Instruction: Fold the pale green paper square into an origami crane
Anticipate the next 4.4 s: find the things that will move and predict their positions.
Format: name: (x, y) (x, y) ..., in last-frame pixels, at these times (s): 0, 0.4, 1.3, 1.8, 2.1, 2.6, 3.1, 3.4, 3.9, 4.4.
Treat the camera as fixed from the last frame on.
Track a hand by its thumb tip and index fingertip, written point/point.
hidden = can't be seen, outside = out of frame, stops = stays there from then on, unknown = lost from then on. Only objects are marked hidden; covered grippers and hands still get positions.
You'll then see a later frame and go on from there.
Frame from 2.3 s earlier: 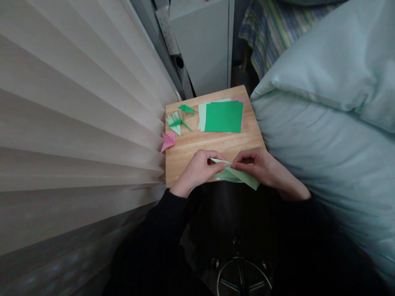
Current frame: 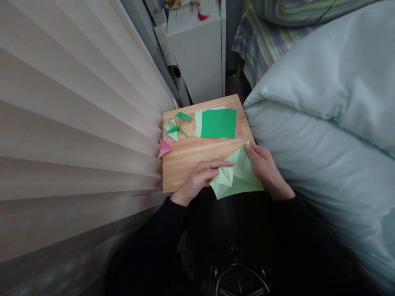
creased pale green origami paper: (237, 174) (232, 178) (234, 180) (236, 181) (234, 184) (234, 190) (231, 194) (229, 195) (232, 189) (233, 189)
right hand: (242, 144)/(245, 157) (234, 149)/(243, 162) (236, 148)/(247, 161) (238, 145)/(246, 160) (230, 157)/(241, 167) (230, 159)/(236, 164) (234, 158)/(236, 155) (234, 160)/(234, 161) (233, 157)/(236, 160) (231, 155)/(235, 160)

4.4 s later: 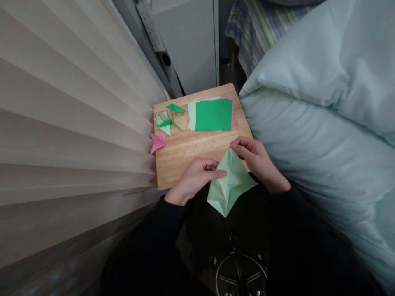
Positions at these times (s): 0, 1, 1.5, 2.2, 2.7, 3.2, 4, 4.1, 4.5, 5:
creased pale green origami paper: (230, 183) (230, 182) (229, 184) (225, 183) (227, 185) (225, 184) (223, 184) (221, 184) (225, 183) (234, 189)
left hand: (231, 175)/(222, 176) (230, 164)/(224, 168) (226, 159)/(226, 162) (226, 158)/(225, 161) (227, 159)/(226, 161) (226, 158)/(225, 161) (227, 158)/(225, 161) (227, 158)/(225, 161) (227, 159)/(226, 162) (230, 160)/(226, 164)
right hand: (228, 147)/(232, 153) (223, 154)/(229, 156) (224, 152)/(227, 155) (218, 156)/(225, 157) (219, 154)/(227, 157) (226, 149)/(228, 156) (224, 151)/(227, 159) (221, 153)/(225, 158) (224, 150)/(229, 155) (222, 154)/(226, 158)

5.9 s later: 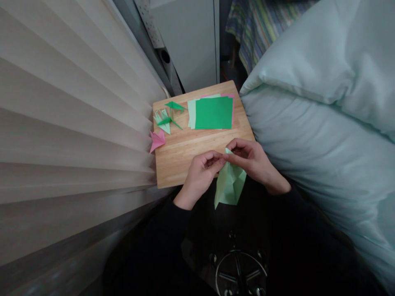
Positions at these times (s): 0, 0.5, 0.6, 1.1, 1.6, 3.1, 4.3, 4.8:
creased pale green origami paper: (230, 182) (228, 185) (227, 184) (222, 186) (223, 185) (223, 183) (227, 155) (232, 168)
left hand: (231, 158)/(228, 163) (234, 160)/(228, 165) (235, 159)/(228, 164) (230, 156)/(227, 161) (228, 157)/(227, 162) (228, 157)/(224, 161) (219, 151)/(210, 151) (224, 155)/(218, 152)
right hand: (220, 158)/(228, 156) (223, 153)/(229, 156) (223, 152)/(229, 158) (224, 157)/(228, 157) (226, 154)/(229, 158) (225, 155)/(227, 158) (217, 159)/(218, 152) (220, 157)/(221, 163)

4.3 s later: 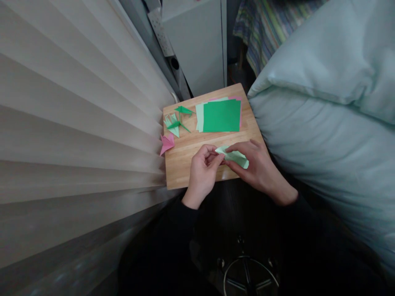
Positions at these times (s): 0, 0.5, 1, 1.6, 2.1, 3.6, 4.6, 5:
creased pale green origami paper: (235, 158) (240, 171) (248, 182) (242, 174) (238, 174) (240, 178) stops
left hand: (227, 154)/(218, 153) (232, 158)/(226, 155) (231, 156)/(227, 160) (224, 155)/(220, 155) (223, 152)/(216, 152) (231, 155)/(226, 158) (231, 154)/(224, 157) (230, 154)/(223, 157)
right hand: (226, 162)/(226, 155) (228, 160)/(230, 166) (227, 161)/(232, 167) (226, 160)/(231, 162) (226, 161)/(231, 165) (227, 157)/(231, 161) (224, 158)/(234, 157) (223, 159)/(232, 157)

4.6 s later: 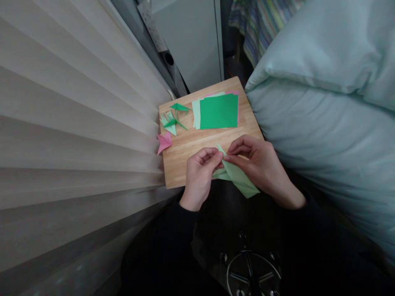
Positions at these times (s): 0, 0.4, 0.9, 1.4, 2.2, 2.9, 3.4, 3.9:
creased pale green origami paper: (238, 177) (236, 177) (236, 179) (238, 181) (234, 189) (227, 179) (229, 181) (233, 185)
left hand: (227, 152)/(220, 155) (225, 151)/(219, 154) (225, 152)/(220, 154) (222, 151)/(220, 154) (230, 154)/(225, 161) (231, 158)/(229, 163) stops
right hand: (219, 156)/(230, 154) (219, 157)/(228, 154) (220, 156)/(224, 159) (223, 158)/(224, 162) (227, 152)/(227, 152) (231, 160)/(233, 164) (230, 160)/(233, 165) (230, 155)/(232, 159)

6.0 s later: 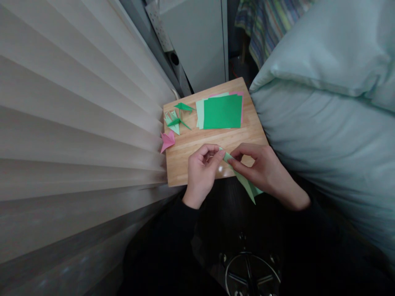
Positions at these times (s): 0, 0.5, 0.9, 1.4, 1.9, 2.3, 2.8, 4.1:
creased pale green origami paper: (246, 183) (241, 172) (248, 182) (242, 181) (247, 181) (246, 182) (247, 183) (233, 182)

